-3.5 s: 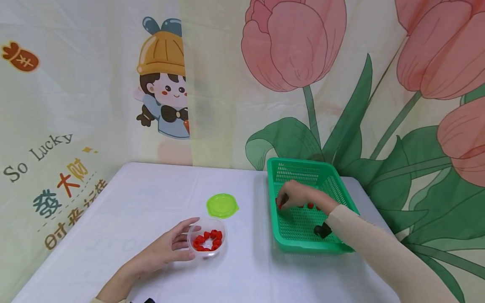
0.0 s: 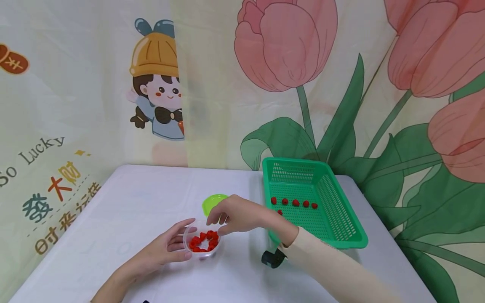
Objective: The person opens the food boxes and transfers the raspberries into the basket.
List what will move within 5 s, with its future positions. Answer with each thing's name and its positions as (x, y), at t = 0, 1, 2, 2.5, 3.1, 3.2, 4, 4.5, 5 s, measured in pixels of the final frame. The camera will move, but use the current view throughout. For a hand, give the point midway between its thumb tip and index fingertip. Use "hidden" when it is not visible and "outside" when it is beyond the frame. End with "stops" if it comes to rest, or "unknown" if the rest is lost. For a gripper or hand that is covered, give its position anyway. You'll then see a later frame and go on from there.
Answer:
red raspberry: hidden hidden (200, 248) (216, 229) (264, 195) (271, 190) (286, 201) (288, 208) (288, 211)
right hand: (202, 228) (189, 250) (187, 248) (203, 230) (251, 196) (258, 191) (274, 200) (274, 207) (274, 210)

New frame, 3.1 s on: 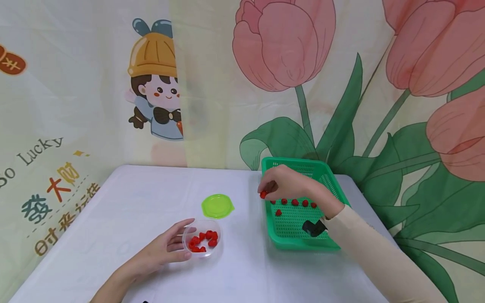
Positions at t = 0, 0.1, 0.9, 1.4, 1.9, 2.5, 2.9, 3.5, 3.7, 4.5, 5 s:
red raspberry: (263, 195) (270, 190) (285, 201) (287, 207) (287, 211) stops
right hand: (250, 196) (256, 191) (273, 200) (273, 206) (273, 210) (275, 208) (266, 196) (229, 208) (217, 214) (191, 235) (190, 243)

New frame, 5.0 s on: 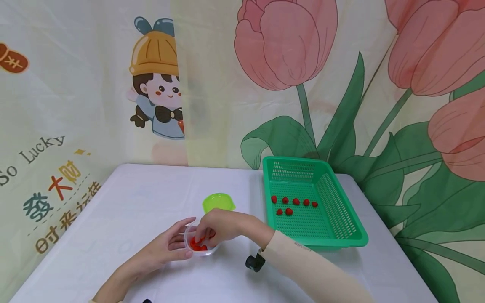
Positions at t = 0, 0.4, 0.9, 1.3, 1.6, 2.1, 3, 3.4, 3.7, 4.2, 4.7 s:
red raspberry: hidden hidden hidden hidden (204, 247) (205, 245) (258, 194) (286, 187) (294, 193) (296, 203) (297, 208)
right hand: (191, 241) (190, 245) (190, 246) (192, 248) (192, 248) (193, 245) (245, 195) (272, 187) (280, 192) (283, 201) (284, 206)

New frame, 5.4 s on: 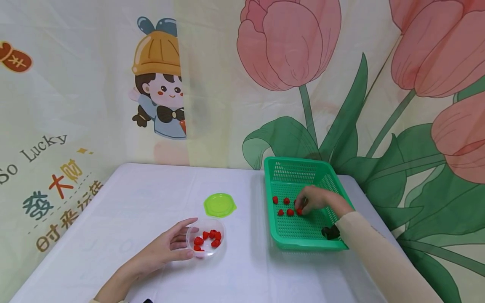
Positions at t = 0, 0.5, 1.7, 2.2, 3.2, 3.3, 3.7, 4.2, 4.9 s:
right hand: (285, 209) (287, 208) (227, 208) (199, 225) (187, 238) (187, 239) stops

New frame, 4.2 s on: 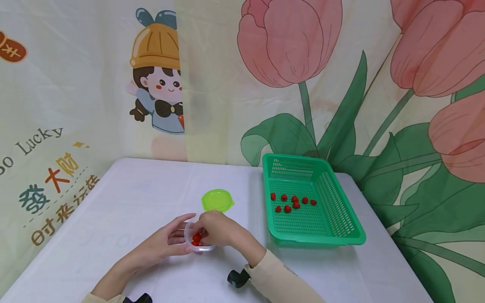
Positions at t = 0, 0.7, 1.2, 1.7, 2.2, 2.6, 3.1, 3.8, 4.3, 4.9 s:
red raspberry: (197, 238) (198, 239) (198, 239) (202, 234) (221, 223) (258, 195) (290, 187) (301, 198) (303, 204) (305, 207)
right hand: (187, 236) (185, 238) (185, 238) (190, 233) (208, 224) (245, 197) (275, 188) (287, 197) (290, 203) (291, 206)

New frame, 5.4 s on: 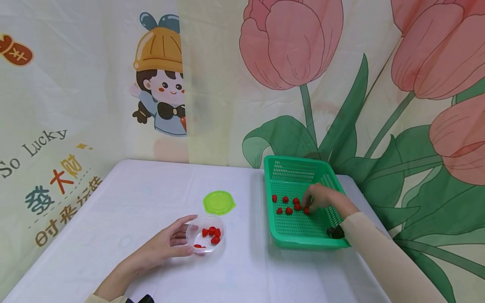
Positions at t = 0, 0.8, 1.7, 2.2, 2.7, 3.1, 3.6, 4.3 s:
right hand: (293, 208) (270, 196) (210, 221) (194, 235) (190, 242) stops

